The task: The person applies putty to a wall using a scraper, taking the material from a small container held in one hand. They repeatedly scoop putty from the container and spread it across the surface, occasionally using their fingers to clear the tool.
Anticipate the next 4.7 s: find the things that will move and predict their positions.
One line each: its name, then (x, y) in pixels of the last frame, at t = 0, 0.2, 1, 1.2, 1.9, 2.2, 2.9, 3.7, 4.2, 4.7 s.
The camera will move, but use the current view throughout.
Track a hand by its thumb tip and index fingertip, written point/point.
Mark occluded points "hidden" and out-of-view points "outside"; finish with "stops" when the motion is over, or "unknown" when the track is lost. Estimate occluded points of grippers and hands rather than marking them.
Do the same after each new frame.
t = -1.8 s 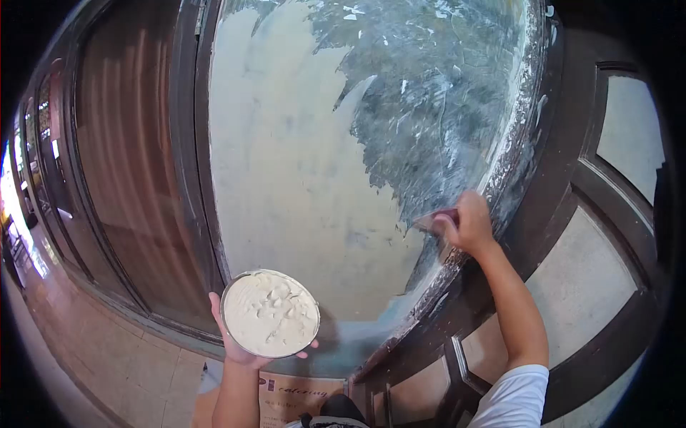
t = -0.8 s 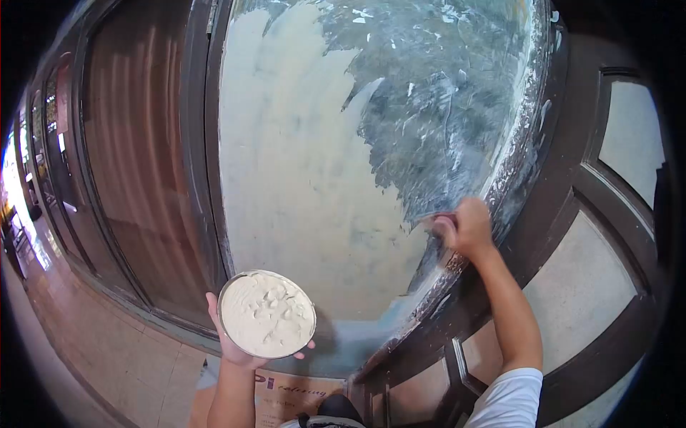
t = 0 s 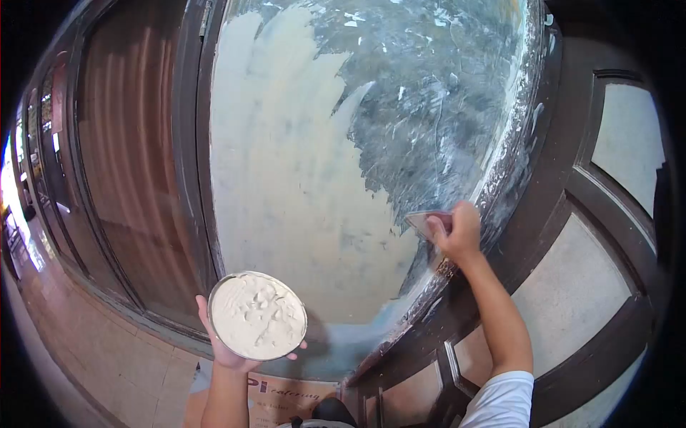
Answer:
round putty container: (257, 316) (259, 316) (240, 316) (246, 315) (241, 312) (242, 313) (236, 318) (232, 320) (235, 322) (244, 324)
red putty scraper: (430, 223) (413, 265) (426, 243) (411, 266) (441, 218) (401, 281) (435, 222) (408, 268) (421, 249) (415, 244)
left hand: (193, 294)/(270, 280) (196, 295)/(271, 281) (180, 297)/(250, 278) (182, 294)/(256, 277) (182, 291)/(248, 274) (182, 292)/(250, 276) (179, 298)/(245, 282) (175, 302)/(241, 286) (177, 301)/(244, 285) (183, 303)/(251, 288)
right hand: (429, 222)/(448, 221) (413, 261)/(427, 252) (428, 241)/(444, 233) (413, 269)/(423, 259) (445, 215)/(461, 218) (405, 283)/(414, 276) (437, 224)/(453, 219) (413, 273)/(428, 268) (425, 252)/(440, 247) (420, 246)/(430, 239)

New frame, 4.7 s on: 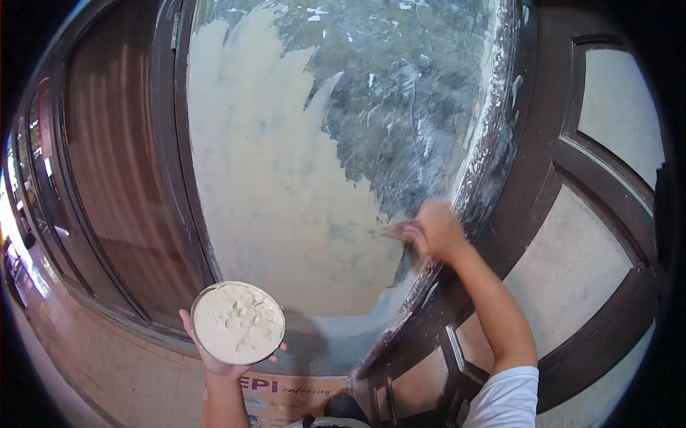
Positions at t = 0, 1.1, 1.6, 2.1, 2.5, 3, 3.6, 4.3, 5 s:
round putty container: (238, 323) (237, 324) (268, 314) (304, 287) (302, 287) (313, 284) (321, 280) (290, 286) (280, 291)
red putty scraper: (403, 230) (395, 244) (433, 170) (370, 247) (364, 255) (363, 258) (361, 253) (409, 188) (397, 194)
left hand: (178, 309)/(242, 288) (179, 311)/(241, 289) (206, 295)/(280, 282) (241, 261)/(321, 250) (240, 261)/(319, 252) (253, 259)/(332, 253) (268, 255)/(337, 252) (241, 269)/(300, 259) (225, 277)/(290, 262)
right hand: (408, 231)/(418, 224) (401, 246)/(407, 237) (445, 169)/(456, 168) (391, 266)/(383, 260) (383, 276)/(373, 270) (380, 276)/(369, 270) (383, 269)/(375, 263) (410, 189)/(421, 180) (392, 197)/(406, 182)

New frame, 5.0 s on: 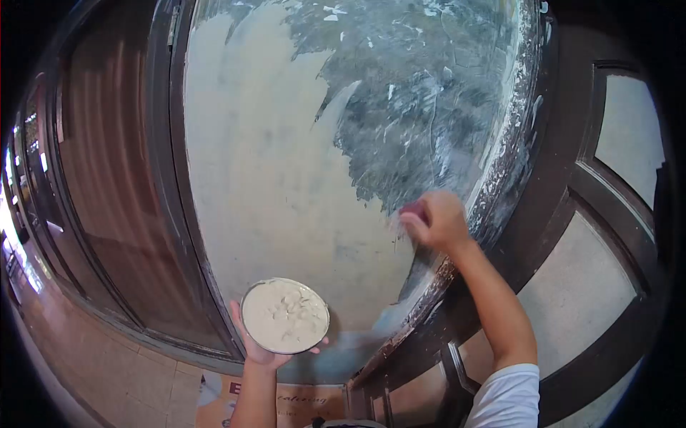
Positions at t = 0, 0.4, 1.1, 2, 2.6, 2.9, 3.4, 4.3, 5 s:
round putty container: (284, 316) (288, 316) (269, 326) (269, 324) (265, 324) (260, 325) (259, 327) (271, 331) (275, 333)
red putty scraper: (409, 215) (397, 269) (427, 213) (426, 203) (416, 231) (424, 228) (428, 227) (450, 195) (398, 268)
left hand: (226, 300)/(295, 285) (231, 300)/(297, 285) (213, 313)/(276, 295) (212, 312)/(274, 292) (208, 311)/(271, 293) (204, 312)/(268, 293) (204, 313)/(266, 295) (216, 315)/(278, 299) (219, 316)/(285, 304)
right hand: (404, 218)/(420, 203) (396, 270)/(407, 259) (426, 208)/(440, 204) (427, 195)/(441, 193) (416, 233)/(431, 223) (413, 245)/(421, 237) (425, 229)/(436, 221) (448, 194)/(457, 192) (403, 261)/(412, 250)

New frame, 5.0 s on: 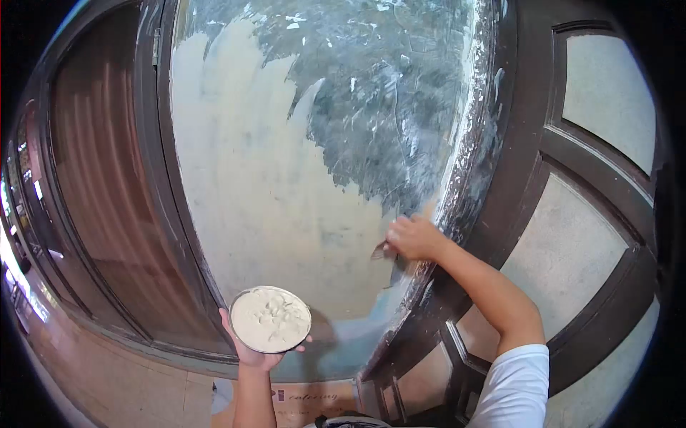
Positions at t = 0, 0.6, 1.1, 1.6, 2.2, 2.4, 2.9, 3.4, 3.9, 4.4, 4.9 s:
round putty container: (270, 319) (268, 321) (263, 322) (264, 323) (268, 330) (271, 331) (287, 343) (325, 348) (346, 362) (311, 336) (305, 320)
red putty scraper: (384, 249) (402, 159) (410, 153) (399, 181) (374, 241) (410, 166) (410, 168) (364, 321) (379, 344) (388, 321) (358, 325)
left hand: (218, 307)/(278, 290) (215, 309)/(275, 293) (212, 310)/(269, 293) (212, 312)/(270, 293) (215, 318)/(273, 300) (218, 316)/(276, 300) (235, 322)/(298, 309) (281, 330)/(332, 321) (304, 340)/(348, 337) (270, 315)/(324, 318) (259, 296)/(322, 303)
right hand: (387, 242)/(395, 231) (408, 150)/(422, 147) (413, 146)/(426, 147) (401, 175)/(414, 173) (378, 228)/(386, 214) (409, 167)/(422, 166) (421, 149)/(429, 150) (354, 308)/(354, 316) (369, 334)/(358, 336) (404, 321)/(403, 317) (379, 338)/(374, 327)

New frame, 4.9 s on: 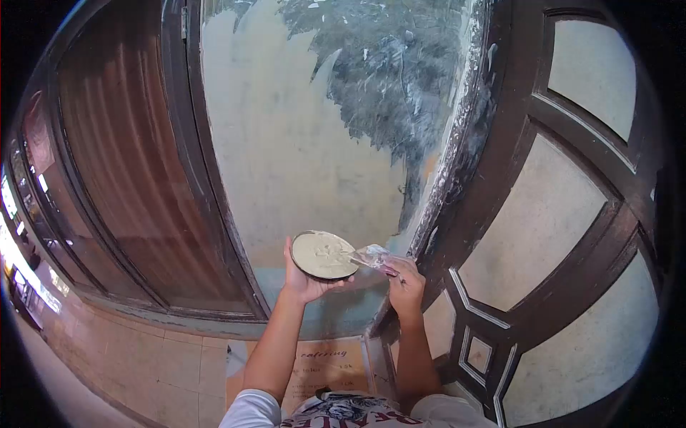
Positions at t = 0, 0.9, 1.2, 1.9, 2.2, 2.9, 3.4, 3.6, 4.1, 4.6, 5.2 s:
round putty container: (325, 256) (321, 255) (318, 259) (297, 271) (288, 283) (292, 285) (297, 286) (294, 287) (293, 286) (292, 289) (285, 292)
red putty scraper: (372, 258) (363, 263) (359, 267) (326, 280) (324, 289) (396, 253) (388, 259) stops
left hand: (284, 235)/(340, 240) (284, 235)/(332, 236) (281, 238)/(328, 241) (258, 251)/(308, 254) (252, 262)/(302, 265) (257, 268)/(302, 265) (261, 272)/(302, 266) (258, 273)/(301, 268) (257, 274)/(299, 268) (256, 277)/(297, 269) (249, 282)/(288, 273)
right hand: (390, 271)/(386, 259) (376, 281)/(362, 272) (372, 285)/(358, 276) (344, 297)/(331, 287) (337, 302)/(333, 292) (405, 252)/(402, 248) (395, 256)/(395, 256) (395, 261)/(393, 260) (397, 260)/(398, 260) (394, 256)/(395, 258) (396, 254)/(396, 254)

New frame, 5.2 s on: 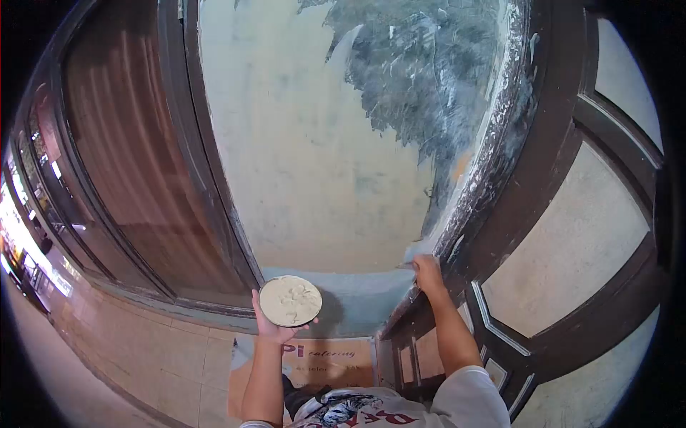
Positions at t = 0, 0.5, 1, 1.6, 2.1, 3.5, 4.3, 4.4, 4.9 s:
round putty container: (290, 301) (289, 300) (290, 298) (284, 299) (285, 304) (333, 276) (331, 275) (330, 277) (336, 285)
red putty scraper: (408, 264) (402, 270) (411, 254) (413, 262) (407, 273) (419, 218) (398, 204) (397, 202) (395, 198)
left hand: (251, 288)/(296, 279) (249, 289)/(295, 280) (250, 285)/(294, 275) (243, 287)/(288, 277) (242, 292)/(289, 282) (267, 249)/(350, 236) (254, 244)/(343, 228) (252, 246)/(339, 226) (256, 250)/(341, 231)
right hand: (416, 261)/(416, 261) (410, 266)/(411, 267) (417, 259)/(416, 258) (424, 262)/(424, 263) (417, 273)/(416, 272) (441, 232)/(425, 223) (422, 259)/(405, 244) stops

